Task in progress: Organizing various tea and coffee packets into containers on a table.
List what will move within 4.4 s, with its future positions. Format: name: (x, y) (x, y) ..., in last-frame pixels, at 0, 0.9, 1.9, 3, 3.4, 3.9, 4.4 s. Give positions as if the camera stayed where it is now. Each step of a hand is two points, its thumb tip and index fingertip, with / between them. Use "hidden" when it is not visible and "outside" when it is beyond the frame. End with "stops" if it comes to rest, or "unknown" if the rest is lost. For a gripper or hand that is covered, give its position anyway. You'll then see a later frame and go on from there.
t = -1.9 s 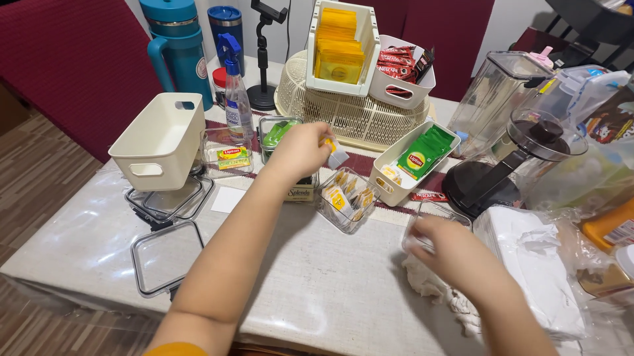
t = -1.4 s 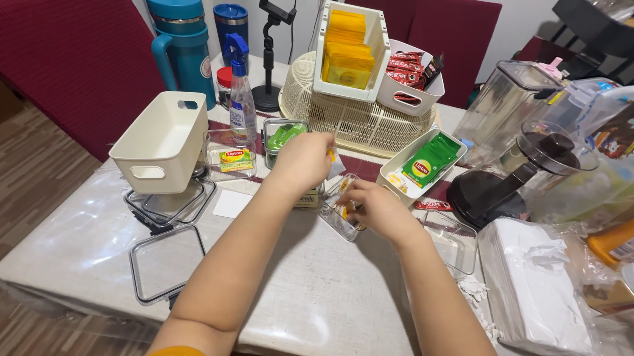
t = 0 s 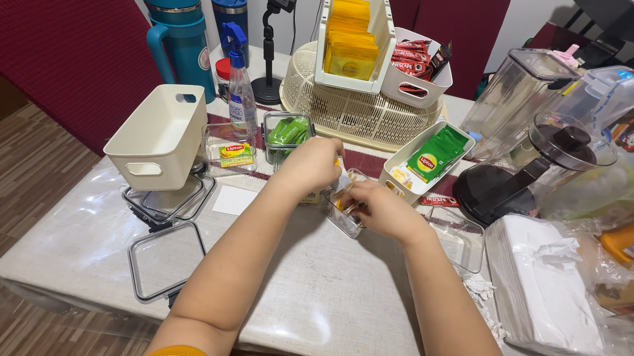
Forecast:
single yellow-tag tea bag: (341, 173) (352, 191) (359, 195) hidden hidden hidden hidden
left hand: (334, 169)/(340, 155) (345, 182)/(350, 169) (346, 191)/(354, 179) (358, 225)/(354, 204) (357, 199)/(356, 175) (358, 195)/(361, 186) (361, 194)/(359, 191)
right hand: (355, 217)/(345, 205) (379, 211)/(365, 205) (390, 204)/(376, 197) (398, 187)/(391, 177) (390, 192)/(380, 180) (376, 196)/(366, 185) (393, 185)/(387, 173)

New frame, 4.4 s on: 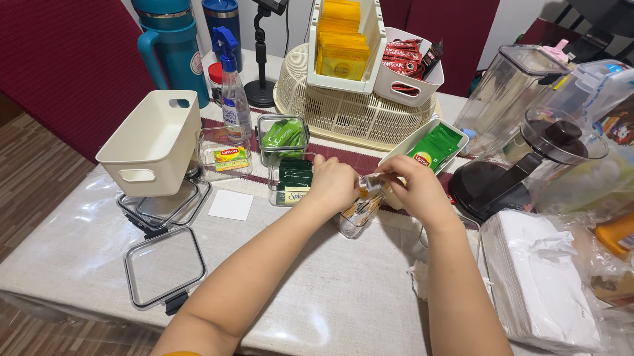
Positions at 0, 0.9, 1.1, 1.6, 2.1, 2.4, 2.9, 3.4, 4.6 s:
left hand: (356, 193)/(354, 189) (341, 186)/(347, 175) (342, 191)/(349, 180) (348, 202)/(351, 195) (344, 200)/(350, 189) (340, 198)/(347, 191) (345, 197)/(347, 189) (344, 184)/(339, 173) (355, 183)/(340, 176)
right hand: (386, 182)/(380, 171) (360, 183)/(360, 171) (366, 202)/(367, 189) (354, 216)/(353, 207) (356, 217)/(353, 208) (357, 219)/(353, 210) (360, 220)/(356, 213) (364, 207)/(363, 194) (400, 174)/(403, 164)

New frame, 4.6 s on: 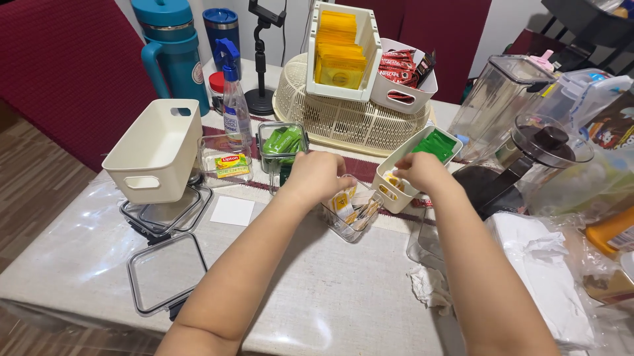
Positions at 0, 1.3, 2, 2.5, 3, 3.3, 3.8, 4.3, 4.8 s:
small stack of yellow-tag tea bags: (394, 181) (365, 182) (357, 185) (354, 188) (376, 156) (380, 154) (387, 156) (383, 160) (384, 155)
left hand: (354, 185)/(339, 178) (366, 197)/(362, 179) (346, 187)/(353, 173) (345, 190)/(351, 170) (378, 164)/(377, 152) (375, 160)/(379, 157) (387, 166)/(395, 160) (382, 164)/(386, 166) (381, 155)/(388, 157)
right hand: (396, 176)/(399, 167) (368, 183)/(369, 177) (373, 218)/(363, 216) (357, 216)/(364, 211) (388, 173)/(388, 161) (397, 169)/(410, 143) (401, 158)/(410, 129) (393, 169)/(398, 143) (397, 160)/(398, 147)

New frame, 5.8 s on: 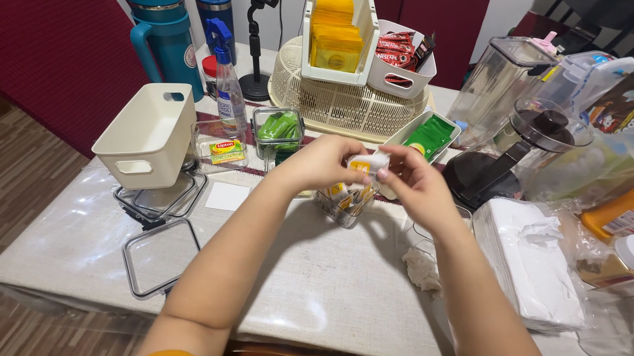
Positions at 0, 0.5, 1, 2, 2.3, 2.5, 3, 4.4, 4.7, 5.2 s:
small stack of yellow-tag tea bags: (368, 164) (334, 246) (341, 244) (330, 247) stops
yellow-tag tea bags: hidden hidden hidden hidden hidden hidden (329, 163) hidden (295, 246) (295, 246)
yellow-tag tea bags: hidden hidden hidden hidden hidden hidden (366, 182) (362, 243) stops
left hand: (367, 186)/(364, 171) (326, 257)/(325, 237) (336, 266)/(343, 229) (325, 256)/(325, 239) (341, 182)/(336, 169) (338, 181)/(341, 174) (319, 159)/(320, 146) (319, 253)/(316, 224) (330, 268)/(330, 244) (330, 262)/(332, 236)
right hand: (380, 176)/(380, 151) (337, 260)/(337, 236) (352, 246)/(349, 232) (350, 257)/(354, 235) (356, 203)/(353, 188) (351, 202)/(349, 192) (373, 176)/(369, 171) (377, 256)/(379, 243) (364, 264)/(368, 239) (372, 262)/(374, 241)

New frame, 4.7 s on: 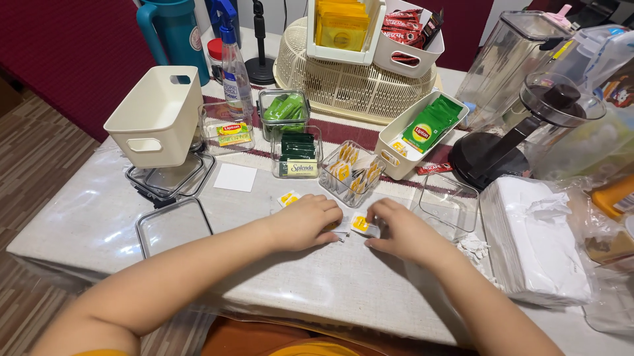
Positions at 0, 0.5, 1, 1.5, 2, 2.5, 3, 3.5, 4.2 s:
small stack of yellow-tag tea bags: (332, 225) (333, 224) (316, 232) stops
thick stack of tea bags: hidden hidden hidden (355, 164) (325, 197) (316, 200) (318, 199) (312, 196) (312, 198)
left hand: (334, 247)/(333, 225) (334, 241)/(335, 216) (340, 170)/(335, 162) (348, 153)/(351, 142) (314, 199)/(312, 190) (313, 211)/(317, 182) (322, 215)/(320, 182) (318, 217)/(319, 179) (317, 219)/(317, 183)
right hand: (367, 243)/(371, 220) (375, 241)/(377, 222) (373, 210)/(382, 201) (371, 184)/(384, 174) (328, 214)/(336, 188) (327, 210)/(332, 195) (329, 208)/(334, 197) (320, 216)/(327, 194) (316, 217)/(327, 194)

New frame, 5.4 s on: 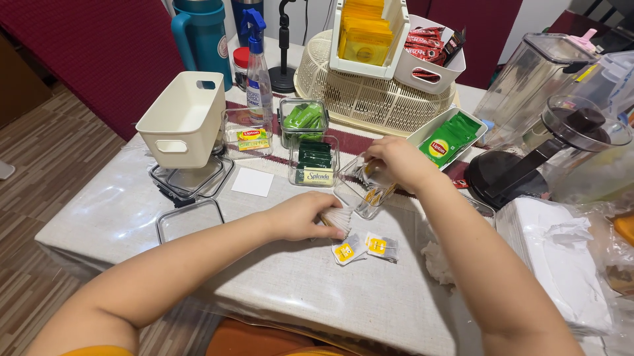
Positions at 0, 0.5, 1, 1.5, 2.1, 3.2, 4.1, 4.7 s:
loose bunch of tea bags: (374, 172) (366, 157) (346, 152) (316, 182) (314, 190) (306, 193) stops
left hand: (340, 236)/(338, 211) (350, 162)/(345, 142) (346, 153)/(345, 141) (315, 185)/(310, 177) (305, 193)/(306, 185) (299, 194)/(301, 186) (301, 202)/(293, 193) (300, 200)/(299, 183)
right hand: (374, 168)/(368, 160) (379, 155)/(370, 145) (346, 155)/(354, 136) (319, 198)/(325, 177) (313, 207)/(320, 179) (307, 203)/(310, 179) (310, 203)/(315, 181) (311, 205)/(320, 182)

